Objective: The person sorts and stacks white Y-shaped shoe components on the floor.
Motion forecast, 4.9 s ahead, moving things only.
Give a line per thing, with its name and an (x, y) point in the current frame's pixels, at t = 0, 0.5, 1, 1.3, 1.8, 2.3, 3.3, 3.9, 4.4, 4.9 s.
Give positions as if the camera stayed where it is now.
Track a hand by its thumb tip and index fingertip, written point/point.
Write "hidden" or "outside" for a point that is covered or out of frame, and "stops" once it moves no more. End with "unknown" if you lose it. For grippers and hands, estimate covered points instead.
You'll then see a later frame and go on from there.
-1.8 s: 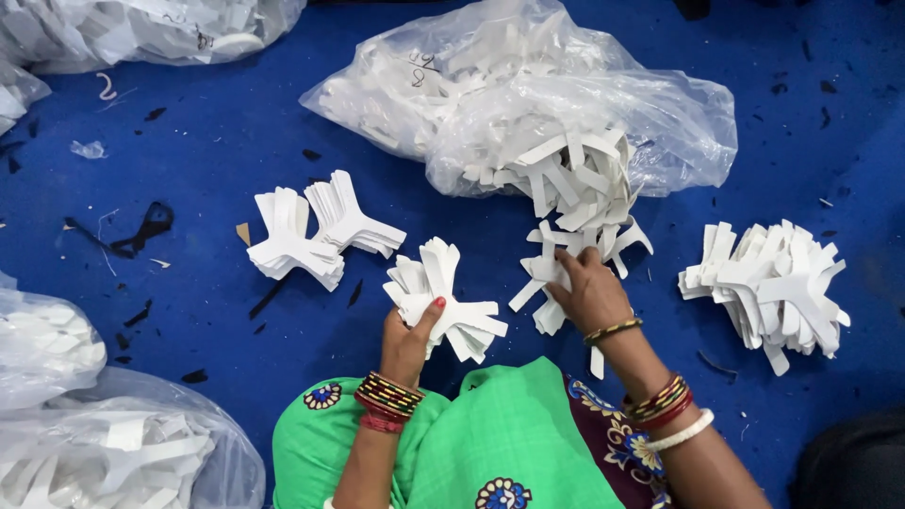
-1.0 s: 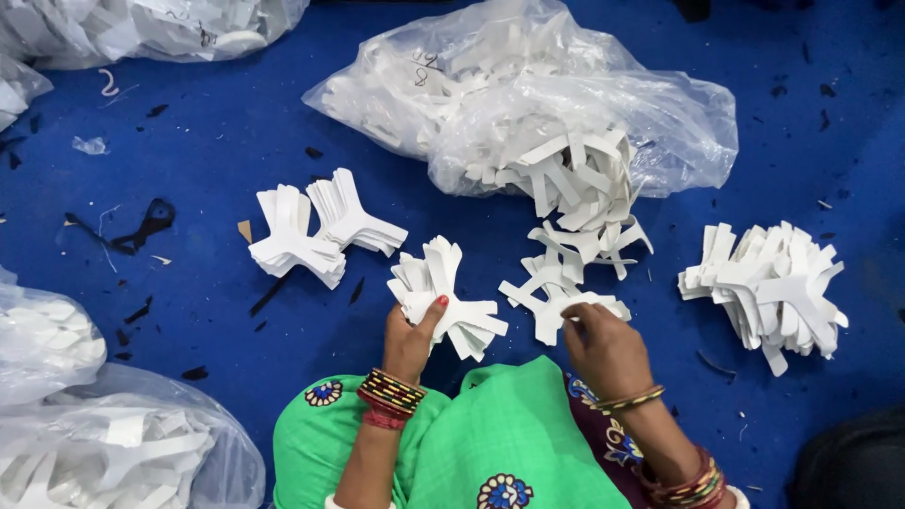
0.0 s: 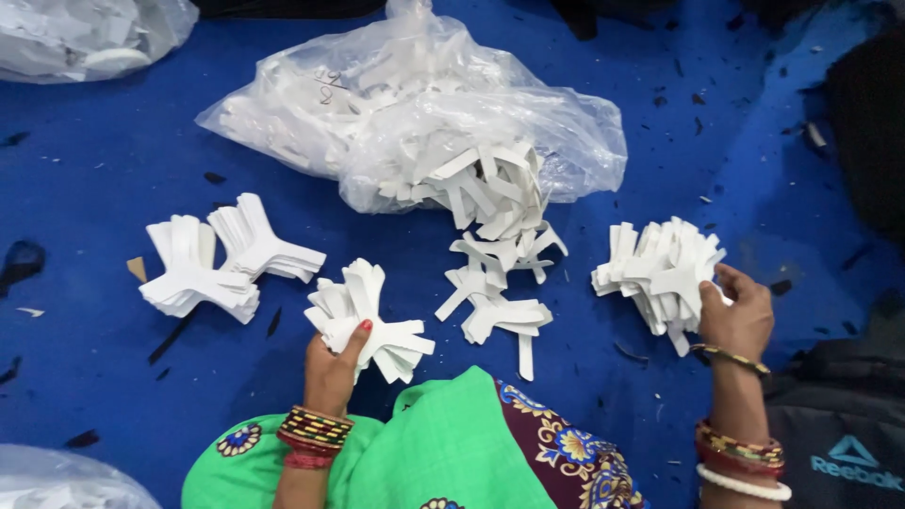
white Y-shaped piece: hidden (495, 250) (490, 281) (403, 326) (374, 327) (366, 329) hidden hidden hidden hidden
white Y-shaped piece: hidden hidden hidden hidden hidden (462, 246) (512, 308) (535, 269) (687, 275) (669, 271)
right hand: (697, 286)/(717, 270) (482, 274)/(480, 254) (484, 292)/(472, 281) (440, 317)/(416, 315) (386, 348)/(383, 324) (472, 271)/(459, 261) (562, 324)/(550, 307) (586, 297)/(577, 276) (699, 299)/(714, 298) (500, 321)/(500, 311)

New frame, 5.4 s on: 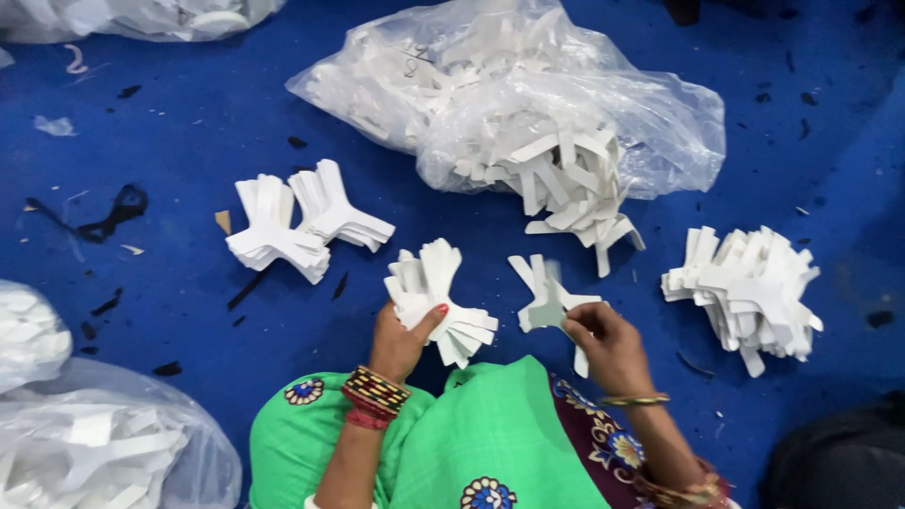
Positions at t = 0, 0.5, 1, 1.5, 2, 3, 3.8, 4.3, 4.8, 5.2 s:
white Y-shaped piece: (552, 308) (539, 291) (768, 294) (776, 293) (776, 293) (776, 293) hidden hidden hidden hidden
white Y-shaped piece: hidden hidden (551, 305) (543, 301) (567, 283) (598, 325) (762, 298) stops
white Y-shaped piece: hidden hidden (587, 314) (587, 314) (587, 314) (587, 314) (583, 310) (599, 310) (577, 310) (555, 305)
right hand: (571, 325)/(573, 318) (567, 304)/(559, 295) (771, 308)/(782, 297) (513, 310)/(552, 296) (564, 300)/(567, 281) (608, 350)/(620, 288) (587, 320)/(581, 300) (607, 326)/(611, 325) (586, 320)/(588, 297) (562, 307)/(561, 295)

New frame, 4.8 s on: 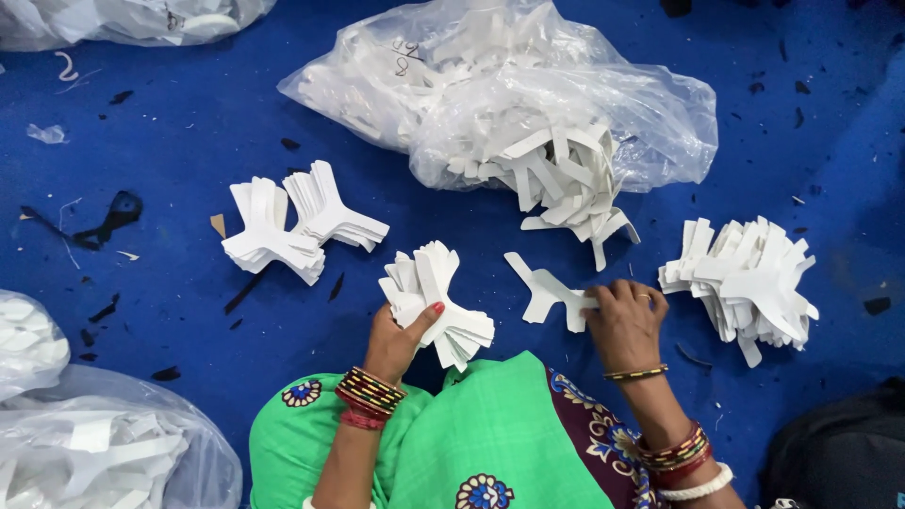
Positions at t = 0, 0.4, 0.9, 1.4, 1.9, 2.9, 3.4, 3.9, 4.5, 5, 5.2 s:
stack of white Y-shaped pieces: (434, 304) (437, 306) (437, 306) (430, 305) (441, 302) (423, 289) (436, 295) (442, 299) (423, 292) stops
white Y-shaped piece: (573, 301) (551, 297) (547, 295) (433, 311) hidden hidden hidden hidden hidden hidden hidden
white Y-shaped piece: (542, 293) (541, 296) (545, 297) (433, 309) hidden hidden hidden hidden hidden hidden hidden
clump of white Y-shaped pieces: (584, 219) (584, 219) (584, 219) (584, 219) (580, 200) (564, 244) stops
white Y-shaped piece: hidden hidden hidden hidden hidden (552, 310) (519, 315) (465, 313) (434, 297) stops
white Y-shaped piece: hidden hidden hidden hidden hidden hidden hidden hidden (577, 271) (561, 311) (507, 345)
left hand: (439, 307)/(432, 289) (441, 308)/(434, 291) (441, 311)/(434, 291) (402, 298)/(432, 302) (437, 304)/(436, 291) (423, 294)/(420, 279) (441, 302)/(429, 282) (449, 310)/(442, 292) (419, 291)/(419, 283) stops
right hand: (584, 311)/(585, 288) (559, 300)/(558, 288) (559, 311)/(570, 301) (448, 321)/(453, 308) (561, 207)/(608, 150) (546, 322)/(564, 295) (519, 321)/(528, 319) (462, 307)/(473, 308) (520, 331)/(510, 316) (575, 302)/(573, 297) (523, 369)/(511, 326)

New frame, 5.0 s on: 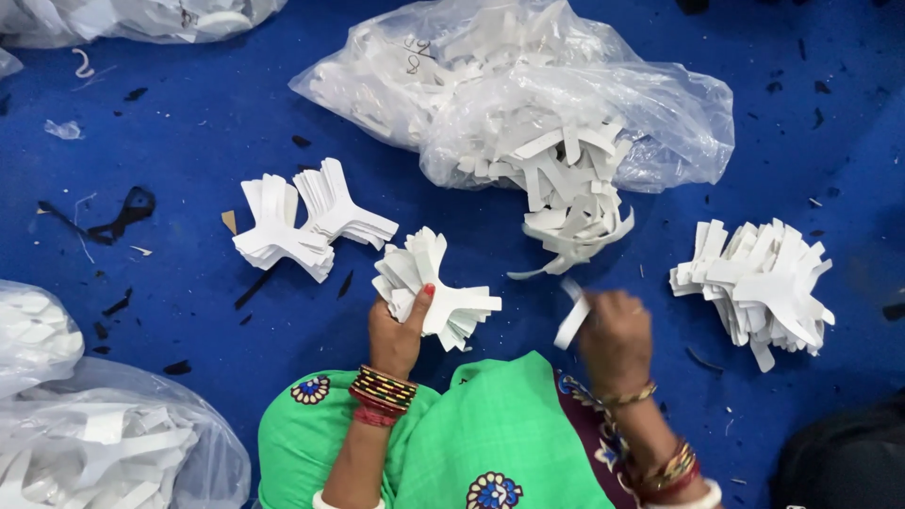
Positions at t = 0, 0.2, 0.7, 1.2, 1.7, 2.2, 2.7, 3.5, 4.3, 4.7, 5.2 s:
stack of white Y-shaped pieces: (430, 290) (430, 290) (427, 291) (431, 289) (437, 288) (436, 283) (425, 271) (442, 282) (444, 290) (445, 297) (435, 279)
white Y-shaped piece: (574, 314) (518, 346) (539, 291) (459, 297) (454, 299) (446, 285) (435, 272) (451, 285) hidden hidden hidden
white Y-shaped piece: hidden hidden hidden hidden hidden hidden hidden (575, 277) (450, 280) (445, 289) (441, 277)
left hand: (430, 290)/(428, 284) (430, 290)/(426, 284) (427, 290)/(425, 284) (434, 296)/(432, 282) (437, 297)/(440, 290) (435, 284)/(432, 273) (425, 273)/(424, 269) (443, 283)/(437, 273) (438, 286)/(445, 275) (436, 287)/(448, 279) (431, 277)/(435, 269)
right hand: (588, 305)/(587, 300) (533, 371)/(522, 328) (551, 309)/(553, 294) (471, 310)/(468, 303) (468, 313)/(469, 312) (455, 370)/(476, 368) (589, 328)/(577, 322) (564, 276)/(595, 263) (454, 281)/(452, 257) (446, 288)/(437, 273) (535, 273)/(529, 255)

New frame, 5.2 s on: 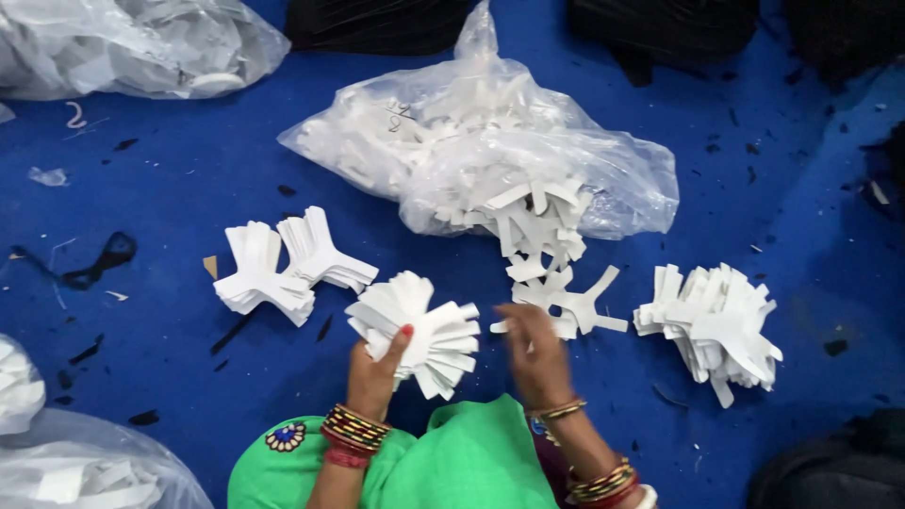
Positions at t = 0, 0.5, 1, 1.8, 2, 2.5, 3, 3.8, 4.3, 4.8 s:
stack of white Y-shaped pieces: (413, 334) (413, 341) (410, 339) (426, 339) (425, 340) (430, 352) (433, 355) (424, 343) (431, 344) (431, 344)
white Y-shaped piece: (544, 324) (532, 322) (428, 336) (435, 340) hidden hidden hidden hidden hidden hidden
white Y-shaped piece: (584, 303) (584, 303) (584, 303) (584, 303) (579, 305) (433, 335) (436, 343) (432, 341) (438, 344) hidden
left hand: (409, 332)/(412, 323) (412, 342)/(408, 330) (403, 340)/(410, 326) (426, 341)/(420, 328) (426, 343)/(418, 331) (434, 358)/(426, 338) (424, 351)/(437, 342) (419, 347)/(423, 329) stops
right hand: (510, 326)/(503, 309) (541, 316)/(548, 297) (431, 338)/(430, 326) (600, 299)/(603, 284) (578, 309)/(582, 290) (444, 333)/(425, 329) (449, 351)/(447, 325) (463, 355)/(445, 325) (570, 319)/(585, 303) (559, 311)/(586, 301)

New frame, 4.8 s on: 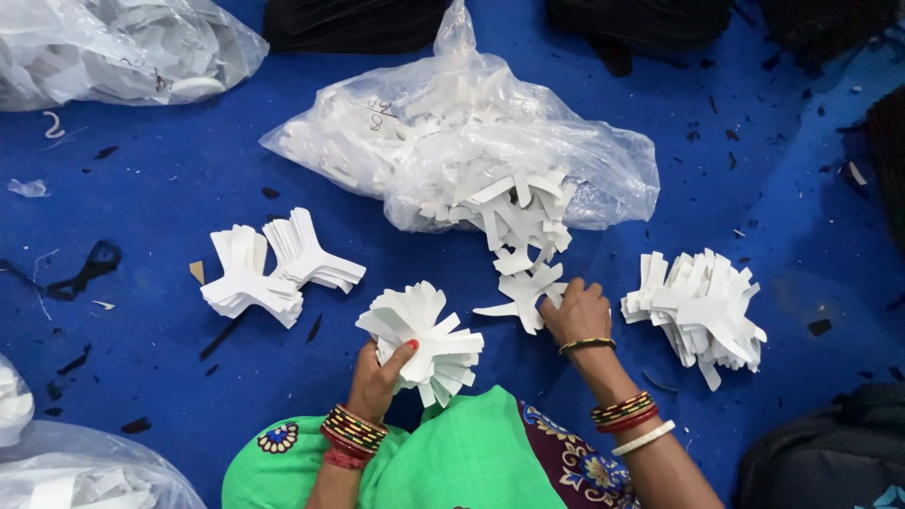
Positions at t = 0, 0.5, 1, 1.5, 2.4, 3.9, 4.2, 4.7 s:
white Y-shaped piece: (557, 294) (586, 349) (597, 356) (737, 301) (710, 312) hidden hidden hidden
white Y-shaped piece: hidden (531, 298) (531, 298) (531, 298) (531, 298) (711, 306) (720, 319) (720, 319)
white Y-shaped piece: hidden hidden hidden hidden hidden (531, 311) (532, 312) (527, 331)
right hand: (546, 302)/(573, 292) (593, 350)/(589, 336) (613, 362)/(616, 337) (736, 311)/(734, 309) (560, 319)/(560, 313) (699, 319)/(713, 300) (543, 324)/(541, 316) (541, 340)/(541, 334)

